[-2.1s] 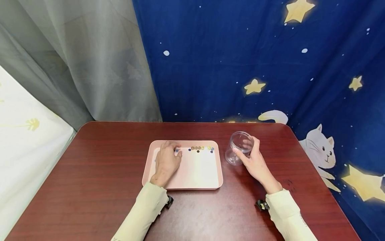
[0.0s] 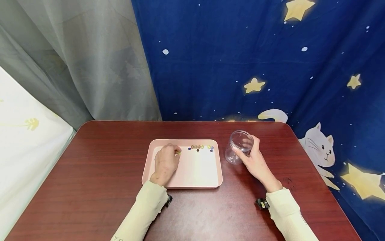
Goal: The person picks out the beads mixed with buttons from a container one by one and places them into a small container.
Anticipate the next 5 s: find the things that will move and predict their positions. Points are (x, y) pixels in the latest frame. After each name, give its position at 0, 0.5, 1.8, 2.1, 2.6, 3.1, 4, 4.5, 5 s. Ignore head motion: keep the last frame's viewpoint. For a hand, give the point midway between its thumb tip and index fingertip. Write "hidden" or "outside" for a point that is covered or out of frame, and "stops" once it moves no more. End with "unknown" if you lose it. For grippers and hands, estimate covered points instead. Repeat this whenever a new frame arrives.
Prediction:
small brown wooden bead: (179, 151) (180, 152) (186, 144) (188, 143) (191, 143) (193, 143) (195, 143) (199, 143) (200, 143)
left hand: (176, 154) (177, 153) (184, 145) (185, 145) (188, 145) (190, 146) (192, 145) (195, 145) (197, 145)

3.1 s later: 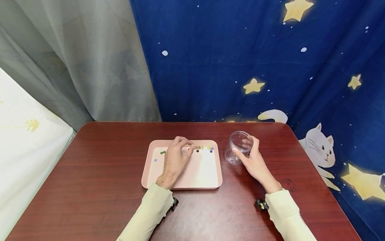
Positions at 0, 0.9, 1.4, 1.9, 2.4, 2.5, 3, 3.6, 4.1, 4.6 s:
small brown wooden bead: (193, 144) (195, 143) (198, 143) (200, 144) (202, 144) (203, 144) (205, 144) (207, 144) (212, 143) (216, 143)
left hand: (190, 147) (192, 146) (195, 145) (197, 146) (199, 146) (199, 146) (201, 146) (203, 146) (208, 146) (213, 145)

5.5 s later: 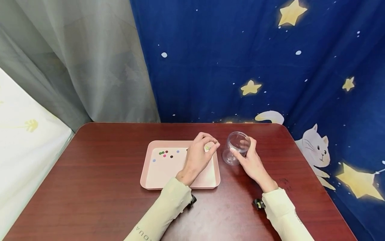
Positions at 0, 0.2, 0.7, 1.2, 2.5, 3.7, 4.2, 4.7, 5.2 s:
small brown wooden bead: (218, 143) (219, 142) (222, 141) (224, 140) (227, 140) (230, 140) (232, 140) hidden hidden
left hand: (215, 144) (216, 143) (219, 143) (221, 142) (225, 142) (228, 141) (230, 141) (230, 140) (223, 139)

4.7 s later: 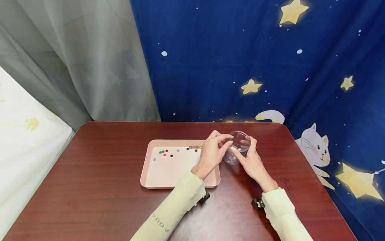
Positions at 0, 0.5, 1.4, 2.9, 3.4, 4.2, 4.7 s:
left hand: (230, 140) (224, 139) (203, 142) (184, 146) (183, 148) (185, 150) (188, 150)

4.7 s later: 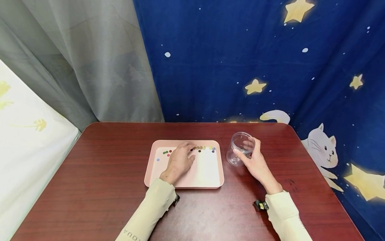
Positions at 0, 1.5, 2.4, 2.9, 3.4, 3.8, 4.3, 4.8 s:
small brown wooden bead: (194, 148) (195, 148) (194, 154) (195, 154) (198, 149) (201, 146) (206, 146) (209, 145)
left hand: (191, 151) (191, 153) (190, 156) (191, 156) (193, 150) (197, 147) (202, 146) (206, 147)

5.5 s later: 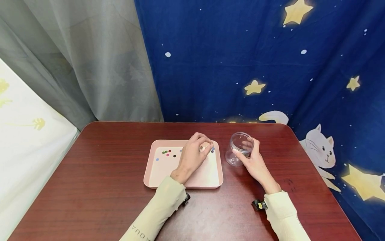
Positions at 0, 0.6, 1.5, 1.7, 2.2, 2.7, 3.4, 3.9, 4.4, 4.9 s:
small brown wooden bead: (212, 144) (215, 144) (220, 143) (221, 142) (225, 141) (228, 140) (230, 140) (232, 141) (234, 142) hidden
left hand: (209, 145) (212, 144) (217, 144) (218, 144) (222, 142) (225, 140) (228, 141) (230, 141) stops

